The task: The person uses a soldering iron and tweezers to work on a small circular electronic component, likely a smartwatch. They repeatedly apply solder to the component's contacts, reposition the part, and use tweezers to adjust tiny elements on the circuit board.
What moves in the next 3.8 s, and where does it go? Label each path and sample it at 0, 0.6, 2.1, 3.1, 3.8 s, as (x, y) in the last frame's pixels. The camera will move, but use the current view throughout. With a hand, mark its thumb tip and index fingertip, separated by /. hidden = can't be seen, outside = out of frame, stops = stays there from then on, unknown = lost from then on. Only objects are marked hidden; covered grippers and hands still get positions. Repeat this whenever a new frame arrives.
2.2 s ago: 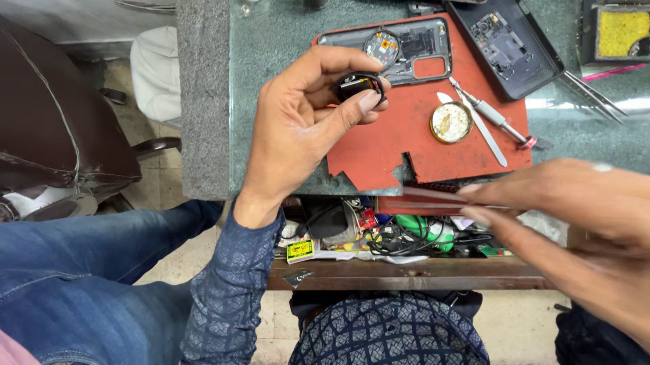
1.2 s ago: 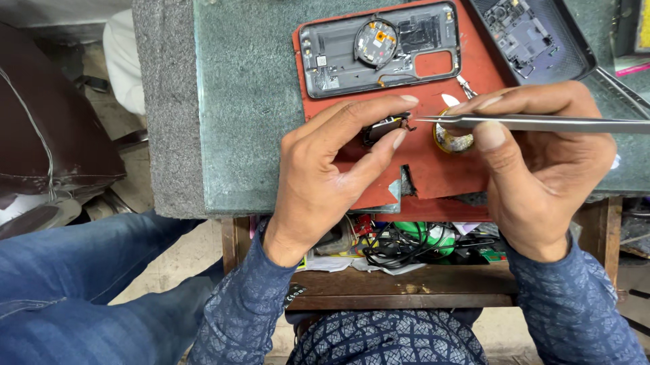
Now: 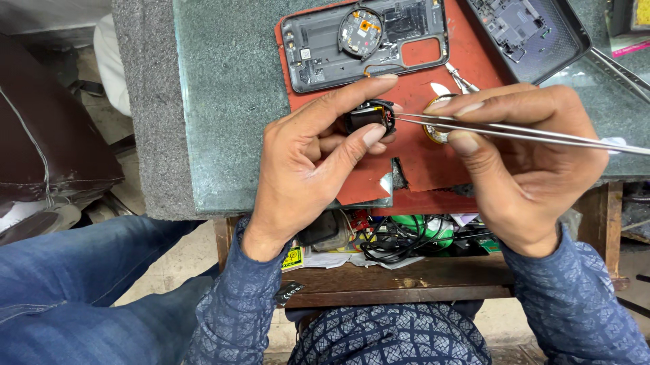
long steel tweezers: (526, 134) (536, 140) (528, 145) (522, 147) (518, 155)
left hand: (375, 132)/(382, 82) (379, 132)/(389, 90) (365, 122)/(385, 97) (368, 127)/(384, 100) (376, 140)/(385, 100)
right hand: (461, 126)/(487, 111) (459, 126)/(483, 110) (451, 130)/(471, 117) (446, 132)/(468, 116) (443, 132)/(463, 115)

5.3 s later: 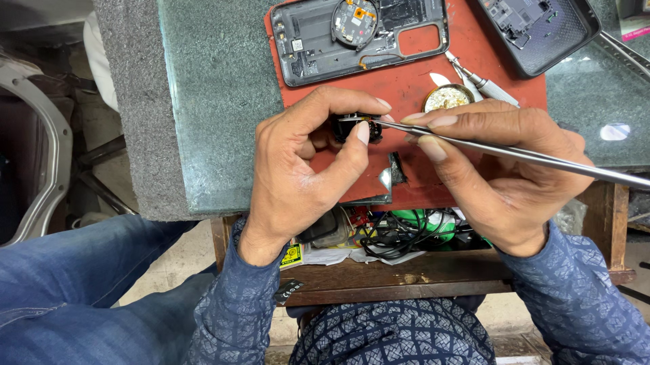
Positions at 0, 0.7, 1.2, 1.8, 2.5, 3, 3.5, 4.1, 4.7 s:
black round smartwatch body: (359, 128) (355, 127) (353, 128) (335, 120) (344, 125) (351, 128) (358, 130) (380, 135) (376, 140)
long steel tweezers: (513, 153) (494, 183) (489, 184) hidden hidden hidden hidden (533, 124) (531, 132)
left hand: (364, 130)/(376, 114) (362, 127)/(373, 111) (361, 127)/(372, 112) (361, 131)/(354, 104) (379, 132)/(359, 116) (372, 142)/(366, 109) (372, 139)/(377, 119) (386, 138)/(406, 108) (384, 145)/(395, 121)
right hand: (439, 134)/(458, 115) (417, 150)/(437, 135) (420, 145)/(432, 136) (369, 125)/(373, 110) unknown

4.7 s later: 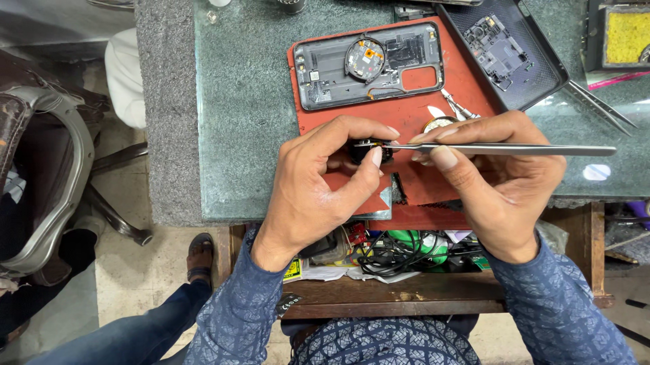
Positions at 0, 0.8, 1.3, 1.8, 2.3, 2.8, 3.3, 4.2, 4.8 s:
black round smartwatch body: (370, 151) (368, 152) (378, 159) (379, 162) (384, 170) (387, 173) (382, 157) (385, 163) (385, 167)
long steel tweezers: (502, 149) (496, 154) (503, 167) (497, 166) (500, 146) (501, 140) (562, 121) (451, 151) (455, 162)
left hand: (376, 155)/(386, 134) (375, 155)/(384, 137) (379, 157)/(389, 142) (378, 161)/(384, 148) (378, 165)/(386, 152) (379, 169)/(391, 150) (363, 155)/(390, 132) (379, 167)/(391, 142) (376, 167)/(390, 148)
right hand: (443, 148)/(454, 143) (437, 153)/(451, 149) (435, 160)/(448, 153) (430, 159)/(444, 160) (435, 154)/(450, 153) (443, 157)/(453, 149) (537, 135)/(498, 150) (415, 165)/(421, 144) (415, 168)/(423, 151)

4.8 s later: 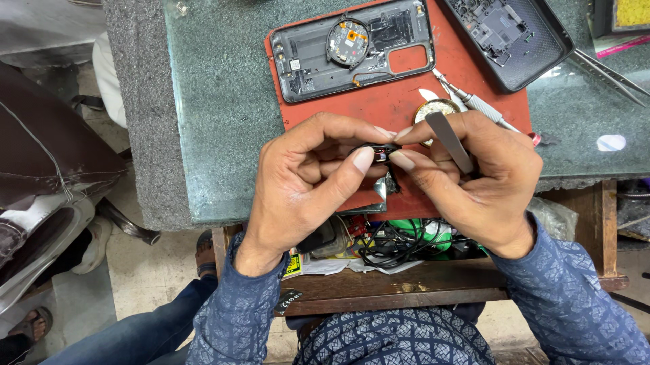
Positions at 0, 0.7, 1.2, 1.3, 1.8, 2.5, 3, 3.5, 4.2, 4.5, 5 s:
black round smartwatch body: (374, 154) (375, 155) (379, 157) (380, 157) (357, 147) (355, 151) (370, 93) (377, 80) (364, 69) (363, 73) (378, 84)
long steel tweezers: (451, 144) (452, 149) (454, 151) (452, 152) (531, 63) (615, 120) (643, 65) stops
left hand: (364, 155)/(378, 133) (372, 163)/(381, 135) (374, 161)/(380, 140) (377, 161)/(383, 140) (361, 147)/(364, 121) (362, 181)/(352, 121) (384, 137)/(389, 71) (383, 118)/(380, 66) (368, 105)/(363, 54) (371, 107)/(364, 59) (384, 120)/(386, 65)
right hand: (408, 154)/(415, 134) (408, 155)/(418, 139) (410, 156)/(423, 143) (410, 158)/(424, 144) (516, 99)/(512, 68) (605, 138)/(636, 111) (626, 84)/outside (429, 114)/(417, 69) (401, 116)/(386, 70) (405, 114)/(396, 69) (414, 119)/(410, 70)

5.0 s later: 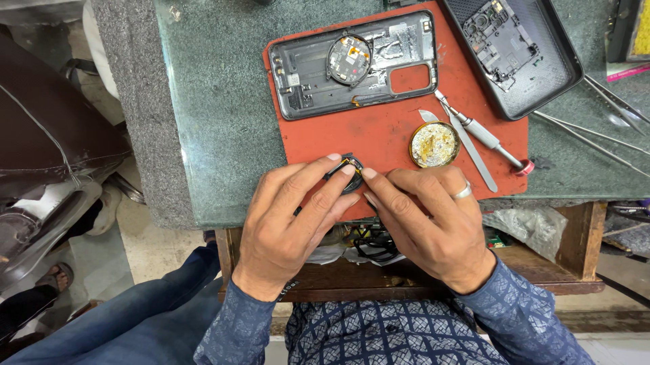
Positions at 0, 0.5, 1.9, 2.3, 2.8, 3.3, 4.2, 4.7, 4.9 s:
black round smartwatch body: (344, 173) (349, 175) (347, 179) (338, 180) (325, 175) (325, 176) (334, 176) stops
long steel tweezers: (595, 139) (595, 139) (597, 156) (529, 235) (450, 185) (446, 188) (453, 187) (454, 180) (453, 180)
left hand: (351, 198)/(349, 166) (355, 200)/(354, 168) (345, 208)/(348, 172) (337, 206)/(336, 172) (326, 200)/(323, 167) (326, 200)/(324, 166) (334, 203)/(333, 167) (335, 203)/(334, 169) unknown
right hand: (376, 194)/(370, 168) (383, 198)/(372, 170) (616, 193)/(591, 176) (493, 210)/(526, 207) (386, 177)/(411, 169) (384, 177)/(405, 175) (396, 181)/(418, 172) (393, 177)/(418, 169) (392, 177)/(416, 167)

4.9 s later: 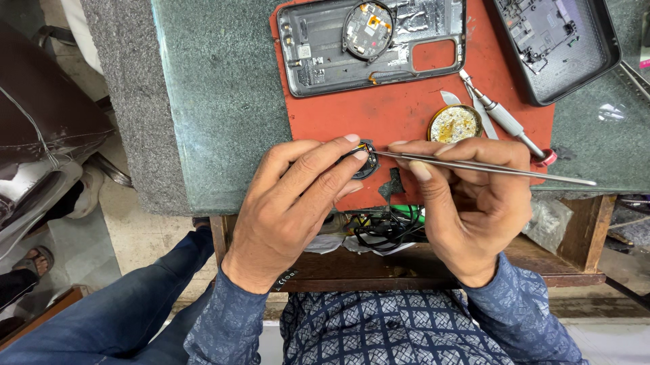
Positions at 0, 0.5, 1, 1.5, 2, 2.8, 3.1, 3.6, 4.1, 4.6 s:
black round smartwatch body: (358, 160) (358, 160) (360, 162) (365, 165) (368, 166) (374, 170) (373, 177) (372, 206) (400, 262) (426, 295)
long steel tweezers: (484, 167) (483, 168) (489, 172) (500, 175) (505, 177) (521, 185) (581, 227) (616, 287) (475, 250) (515, 270)
right hand: (425, 161)/(455, 151) (422, 159)/(454, 155) (429, 163)/(462, 154) (437, 164)/(477, 156) (441, 168)/(481, 159) (453, 177)/(494, 167) (524, 208)/(550, 206) (570, 253)/(597, 258) (420, 261)/(435, 232) (450, 287)/(452, 266)

